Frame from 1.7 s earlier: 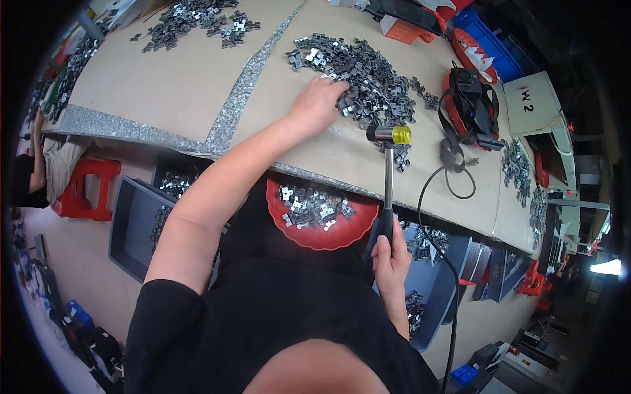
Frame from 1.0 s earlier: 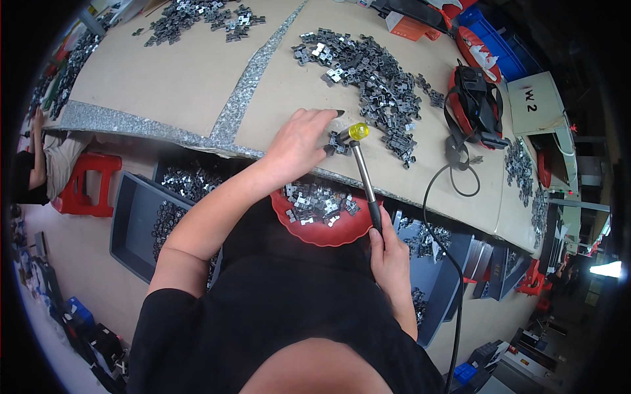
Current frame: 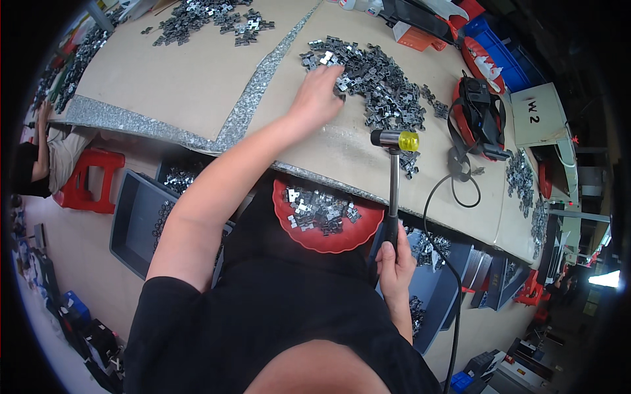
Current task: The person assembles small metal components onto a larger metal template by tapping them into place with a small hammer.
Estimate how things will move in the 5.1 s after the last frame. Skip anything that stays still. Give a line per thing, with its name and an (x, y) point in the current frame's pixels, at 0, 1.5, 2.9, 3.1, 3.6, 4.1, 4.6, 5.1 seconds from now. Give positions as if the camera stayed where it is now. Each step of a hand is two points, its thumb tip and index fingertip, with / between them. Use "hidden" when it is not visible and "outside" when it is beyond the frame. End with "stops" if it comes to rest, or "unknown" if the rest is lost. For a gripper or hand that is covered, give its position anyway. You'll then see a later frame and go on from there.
small hammer with yellow and black head: (393, 197) (382, 196) (395, 197) (392, 196) (377, 195) (370, 193) (381, 194) (403, 196)
left hand: (337, 98)/(343, 71) (332, 158)/(356, 127) (357, 93)/(346, 74) (360, 94)/(346, 75) (335, 156)/(349, 122) (333, 159)/(342, 122) (332, 160)/(342, 122) (330, 173)/(351, 151)
right hand: (388, 245)/(399, 219) (382, 243)/(392, 220) (390, 244)/(399, 221) (387, 243)/(397, 220) (378, 242)/(388, 219) (374, 241)/(382, 219) (380, 242)/(389, 218) (395, 243)/(404, 220)

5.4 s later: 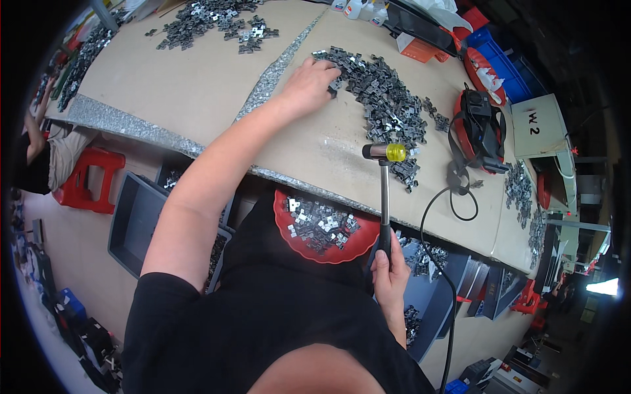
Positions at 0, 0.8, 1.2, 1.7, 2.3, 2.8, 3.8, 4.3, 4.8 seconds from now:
small hammer with yellow and black head: (385, 206) (398, 209) (389, 211) (373, 210) (384, 210) (391, 208) (372, 207) (401, 208) (381, 205)
small metal hinge: hidden (331, 155) (339, 166) (348, 164) (347, 163) hidden hidden hidden hidden
small metal hinge: hidden (314, 102) (314, 102) (314, 102) (314, 102) (315, 103) (348, 163) hidden hidden
small metal hinge: hidden (333, 91) (333, 91) (333, 91) (333, 91) (333, 91) (333, 91) (333, 91) (345, 157)
left hand: (325, 87)/(335, 66) (342, 175)/(351, 169) (306, 168)/(334, 136) (334, 175)/(354, 135) (330, 173)/(349, 132) (306, 112)/(308, 79) (335, 170)/(355, 128) (334, 118)/(331, 91) (327, 148)/(358, 126)

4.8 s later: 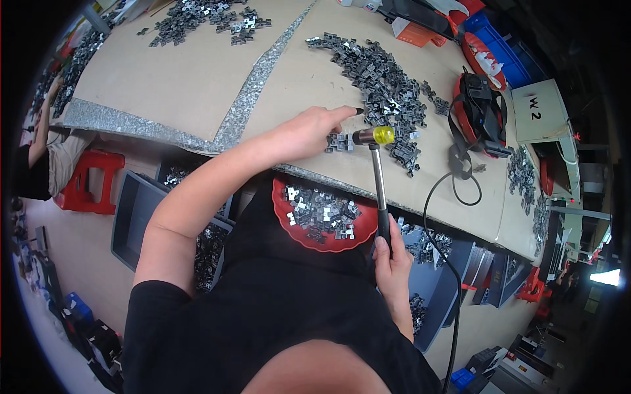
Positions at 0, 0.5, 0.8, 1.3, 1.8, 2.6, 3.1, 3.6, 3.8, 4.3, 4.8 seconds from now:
small hammer with yellow and black head: (381, 191) (367, 189) (406, 189) (413, 195) (409, 198) (392, 195) (381, 191) (376, 194) (368, 194) (421, 205) (414, 194)
small metal hinge: hidden hidden hidden hidden hidden (331, 103) (304, 136) (339, 148) (340, 149) (341, 149) (338, 198)
left hand: (322, 135)/(353, 111) (321, 153)/(337, 114) (323, 153)/(337, 110) (325, 187)/(357, 164) (329, 123)/(351, 113) (319, 105)/(340, 98) (292, 139)/(302, 118) (325, 159)/(344, 124) (327, 160)/(346, 126) (324, 162)/(336, 121) (316, 200)/(347, 176)
right hand: (382, 240)/(391, 217) (375, 238)/(382, 214) (394, 242)/(409, 215) (402, 244)/(411, 221) (400, 244)/(410, 222) (388, 243)/(396, 220) (381, 241)/(389, 217) (378, 244)/(387, 219) (375, 242)/(383, 218) (393, 250)/(407, 225) (404, 242)/(416, 218)

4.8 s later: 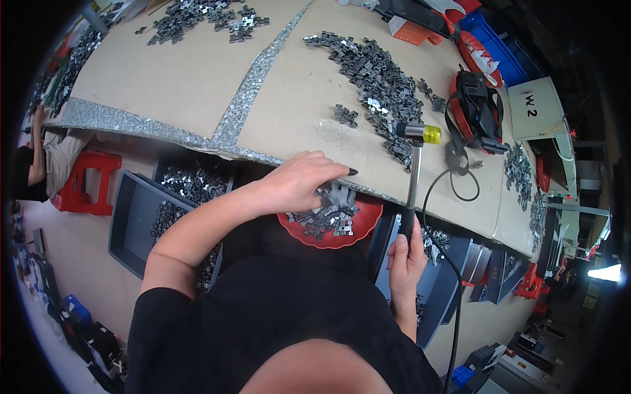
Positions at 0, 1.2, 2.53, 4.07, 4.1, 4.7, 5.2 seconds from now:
small hammer with yellow and black head: (412, 190) (376, 191) (409, 193) (374, 187) (370, 187) (413, 194) (405, 185)
small metal hinge: (345, 115) (344, 145) hidden hidden hidden hidden hidden
left hand: (315, 196)/(345, 172) (328, 157)/(349, 114) (366, 125)/(387, 117) (323, 154)/(337, 113) (324, 157)/(341, 116) (324, 155)/(334, 114) (318, 161)/(329, 119)
right hand: (403, 238)/(415, 214) (378, 240)/(388, 216) (400, 240)/(411, 218) (378, 236)/(387, 211) (375, 236)/(383, 211) (393, 243)/(407, 217) (396, 234)/(408, 211)

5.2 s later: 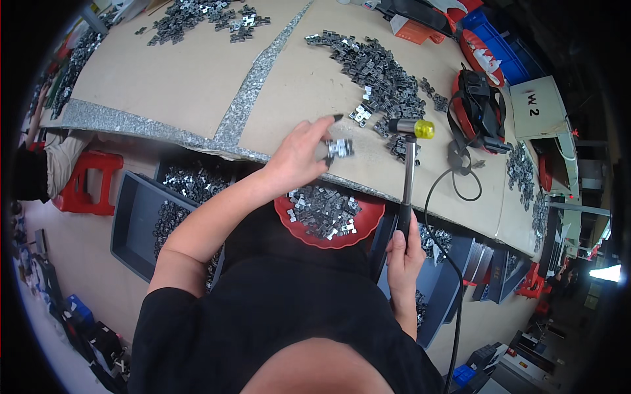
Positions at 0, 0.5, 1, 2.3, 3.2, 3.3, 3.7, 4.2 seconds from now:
small hammer with yellow and black head: (407, 185) (399, 185) (370, 185) (410, 187) (416, 194) (369, 187) (414, 188) (422, 195)
small metal hinge: (361, 115) (358, 114) (338, 139) hidden hidden hidden hidden hidden
small metal hinge: hidden hidden hidden (376, 132) (340, 141) (337, 141) hidden hidden
left hand: (321, 161)/(331, 120) (349, 131)/(354, 94) (324, 153)/(336, 108) (357, 133)/(375, 107) (327, 154)/(338, 109) (328, 152)/(338, 108) (317, 189)/(346, 166) (359, 139)/(381, 130)
right hand: (399, 235)/(410, 212) (394, 234)/(403, 211) (377, 232)/(386, 208) (401, 235)/(412, 213) (394, 241)/(409, 215) (373, 234)/(381, 210) (401, 239)/(413, 213) (408, 240)/(420, 218)

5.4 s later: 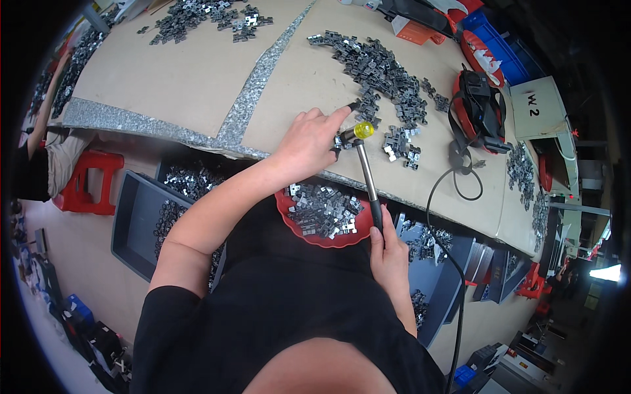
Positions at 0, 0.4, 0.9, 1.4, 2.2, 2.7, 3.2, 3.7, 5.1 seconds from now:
small hammer with yellow and black head: (370, 184) (402, 186) (417, 186) (401, 188) (369, 183) (391, 182) (416, 189) (384, 186) (386, 188)
small metal hinge: hidden hidden hidden (345, 120) (330, 142) (331, 143) hidden hidden hidden
small metal hinge: (368, 115) (368, 115) (368, 115) (368, 115) (368, 115) (369, 121) (370, 126) (340, 134) (337, 159)
right hand: (375, 232)/(384, 209) (391, 235)/(403, 209) (406, 233)/(417, 209) (394, 234)/(404, 211) (373, 231)/(380, 207) (387, 235)/(397, 208) (405, 236)/(414, 212) (384, 234)/(393, 210) (383, 237)/(394, 212)

